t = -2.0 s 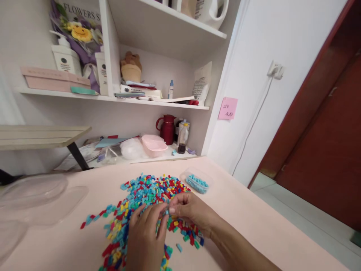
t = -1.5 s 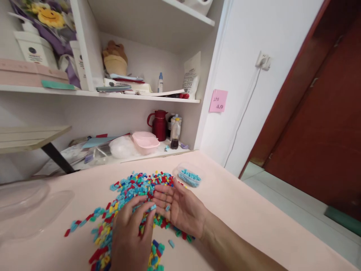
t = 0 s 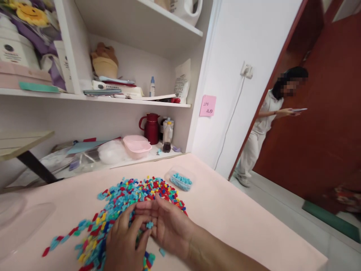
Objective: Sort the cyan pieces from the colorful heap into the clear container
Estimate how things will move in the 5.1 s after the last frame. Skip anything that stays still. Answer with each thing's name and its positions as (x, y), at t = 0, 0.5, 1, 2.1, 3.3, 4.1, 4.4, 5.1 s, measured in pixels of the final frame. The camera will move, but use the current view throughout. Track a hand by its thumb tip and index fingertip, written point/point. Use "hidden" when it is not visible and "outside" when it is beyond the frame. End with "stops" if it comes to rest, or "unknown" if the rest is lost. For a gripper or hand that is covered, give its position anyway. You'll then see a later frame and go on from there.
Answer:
small cyan brick: (151, 224) (143, 218) (150, 219) hidden hidden hidden hidden hidden
small cyan brick: (148, 225) (147, 221) (147, 216) hidden hidden hidden hidden hidden
small cyan brick: hidden hidden hidden hidden hidden (158, 251) (163, 227) (172, 184)
right hand: (156, 192)/(141, 209) (147, 221)/(138, 211) (144, 215)/(143, 210) (186, 173)/(181, 167) (169, 244)/(159, 253) (163, 251)/(155, 247) (160, 248)/(155, 253) (174, 181)/(172, 182)

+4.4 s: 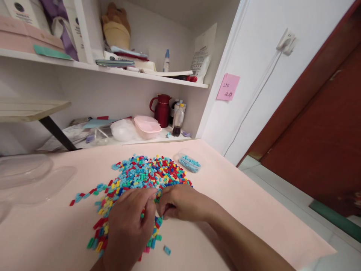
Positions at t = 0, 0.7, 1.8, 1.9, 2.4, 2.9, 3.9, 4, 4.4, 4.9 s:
small cyan brick: (171, 198) (182, 162) hidden hidden hidden hidden hidden hidden hidden hidden
small cyan brick: hidden hidden hidden hidden hidden hidden (158, 183) (158, 184) (154, 191) (155, 186)
left hand: (150, 197)/(157, 193) (147, 194)/(154, 191) (139, 190)/(145, 185) (139, 190)/(145, 185) (140, 189)/(146, 186) (143, 190)/(149, 187) (149, 188)/(152, 178) (151, 190)/(155, 180) (150, 191)/(154, 184) (153, 191)/(156, 184)
right hand: (167, 215)/(162, 218) (184, 159)/(182, 160) (164, 237)/(154, 213) (168, 209)/(157, 193) (174, 196)/(168, 199) (172, 209)/(165, 204) (160, 181)/(157, 187) (160, 180)/(159, 189) (155, 191)/(153, 189) (157, 183)/(158, 185)

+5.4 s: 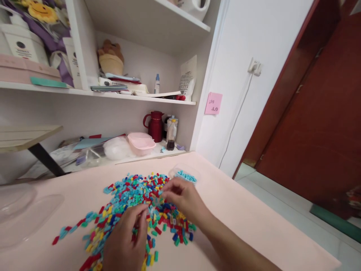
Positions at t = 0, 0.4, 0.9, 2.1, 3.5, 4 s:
small cyan brick: (174, 180) (185, 166) hidden hidden hidden hidden
left hand: (145, 215)/(148, 208) (147, 217)/(149, 211) (146, 216)/(148, 211) (145, 214)/(146, 208) (151, 216)/(156, 204) (145, 215)/(151, 204)
right hand: (161, 194)/(164, 193) (189, 167)/(188, 168) (189, 169)/(185, 164) (163, 208)/(156, 210) (153, 208)/(148, 214) (148, 215)/(148, 216)

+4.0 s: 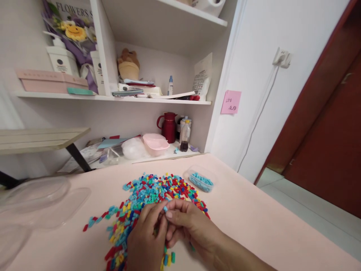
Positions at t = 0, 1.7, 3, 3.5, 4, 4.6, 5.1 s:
left hand: (161, 215)/(167, 204) (104, 201)/(115, 195) unknown
right hand: (165, 215)/(165, 216) (168, 211)/(162, 204) unknown

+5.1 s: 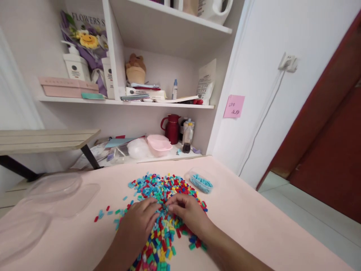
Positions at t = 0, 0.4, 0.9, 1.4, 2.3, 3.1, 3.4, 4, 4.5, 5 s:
small cyan brick: hidden (168, 208) (166, 210) (172, 198) hidden hidden hidden hidden hidden hidden
left hand: (156, 212)/(161, 207) (165, 215)/(165, 205) (161, 211)/(166, 208) (162, 212)/(168, 203) (151, 203)/(155, 199) (153, 205)/(157, 204) (153, 205)/(158, 203) (159, 208)/(162, 200) (153, 205)/(158, 199) (155, 206)/(160, 203)
right hand: (168, 208)/(167, 209) (169, 205)/(166, 206) (167, 210)/(166, 208) (173, 198)/(173, 197) (183, 197)/(179, 197) (180, 212)/(175, 210) (181, 213)/(177, 211) (170, 207)/(171, 209) (174, 210)/(173, 211) (170, 221)/(168, 219)

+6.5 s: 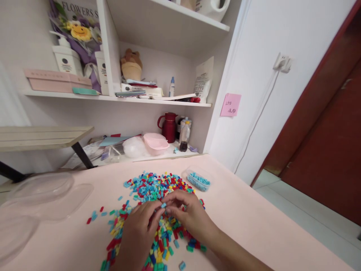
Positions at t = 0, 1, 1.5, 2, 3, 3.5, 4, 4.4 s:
left hand: (161, 209)/(162, 206) (158, 210)/(159, 203) (156, 207)/(158, 205) (156, 208)/(159, 206) (156, 208)/(157, 204) (155, 206)/(157, 205) stops
right hand: (166, 208)/(163, 206) (201, 172)/(198, 169) (177, 234)/(173, 233) (180, 253)/(180, 245) (202, 170)/(198, 169) outside/(179, 262) (184, 263)/(185, 265) (206, 169)/(203, 168)

